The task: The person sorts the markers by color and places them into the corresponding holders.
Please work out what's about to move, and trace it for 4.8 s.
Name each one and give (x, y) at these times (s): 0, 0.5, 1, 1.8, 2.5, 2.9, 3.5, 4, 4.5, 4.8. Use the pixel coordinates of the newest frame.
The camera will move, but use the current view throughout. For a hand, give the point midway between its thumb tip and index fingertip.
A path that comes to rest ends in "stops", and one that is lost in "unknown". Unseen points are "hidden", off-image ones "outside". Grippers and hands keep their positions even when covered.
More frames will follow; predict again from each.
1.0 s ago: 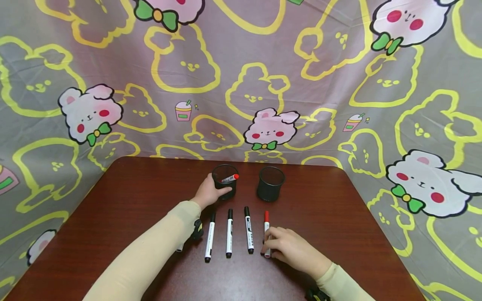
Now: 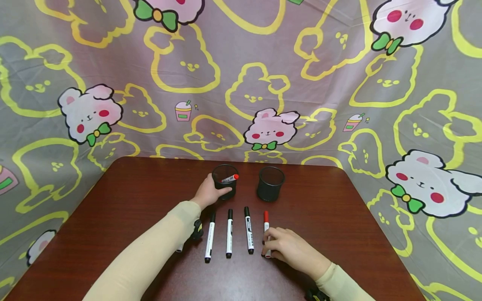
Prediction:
white marker with red cap: (267, 233) (266, 232) (266, 229) (269, 226) (271, 221) (275, 219) (277, 216) stops
right hand: (266, 256) (264, 253) (263, 242) (267, 230) (269, 223) (275, 218) (279, 213) (282, 213) (284, 213) (286, 212)

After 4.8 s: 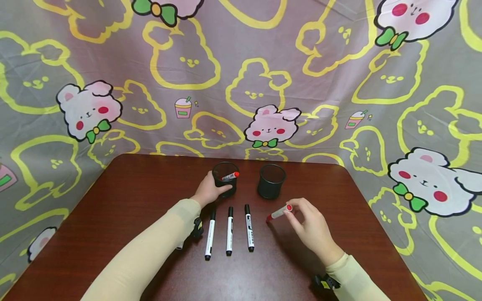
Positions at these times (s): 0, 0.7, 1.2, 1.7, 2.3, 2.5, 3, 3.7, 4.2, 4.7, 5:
white marker with red cap: (279, 213) (278, 208) (275, 202) (269, 194) (258, 184) (256, 183) (252, 179) (246, 177) (242, 176) (239, 175) (238, 175)
right hand: (286, 210) (288, 207) (285, 203) (280, 195) (269, 184) (267, 183) (263, 180) (256, 178) (250, 177) (246, 174) (244, 172)

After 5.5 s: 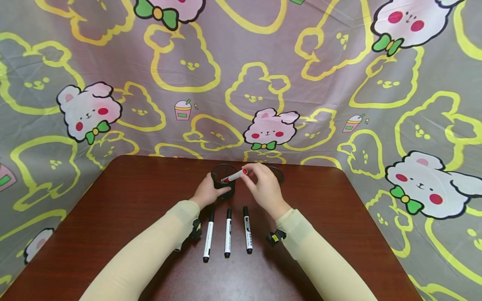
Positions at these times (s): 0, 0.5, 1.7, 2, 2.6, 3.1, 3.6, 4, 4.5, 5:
right hand: (241, 172) (239, 174) (233, 177) (232, 178) (231, 178) (234, 177) (242, 177) (246, 180) (247, 188) (247, 200)

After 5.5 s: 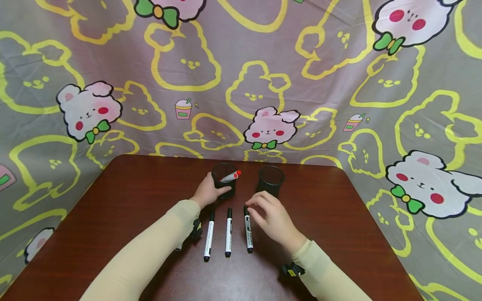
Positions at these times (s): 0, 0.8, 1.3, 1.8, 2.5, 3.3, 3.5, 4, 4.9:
left hand: (223, 181) (223, 181) (222, 180) (222, 180) (214, 178) (209, 189) (209, 192) (209, 204) (211, 214)
right hand: (247, 208) (248, 217) (250, 219) (253, 218) (258, 215) (264, 214) (266, 215) (270, 216) (275, 217)

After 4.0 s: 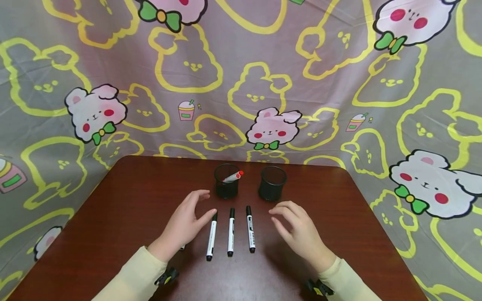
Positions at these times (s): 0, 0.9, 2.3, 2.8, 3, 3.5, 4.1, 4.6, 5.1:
left hand: (211, 203) (212, 213) (205, 213) (206, 215) (207, 216) (208, 219) (207, 220) (207, 221) (201, 218)
right hand: (271, 216) (276, 217) (287, 190) (289, 182) (286, 181) (277, 183) (275, 183) stops

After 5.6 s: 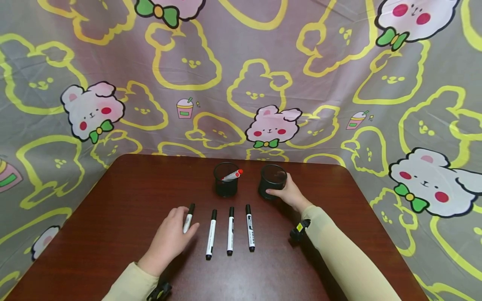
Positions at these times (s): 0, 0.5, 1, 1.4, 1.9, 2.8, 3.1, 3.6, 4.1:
white marker with black cap: (187, 225) (186, 225) (187, 225) (187, 225) (188, 225) (186, 224) (185, 223) (185, 220) (184, 216)
left hand: (191, 219) (185, 228) (183, 234) (183, 238) (183, 240) (178, 237) (175, 234) (176, 227) (174, 220)

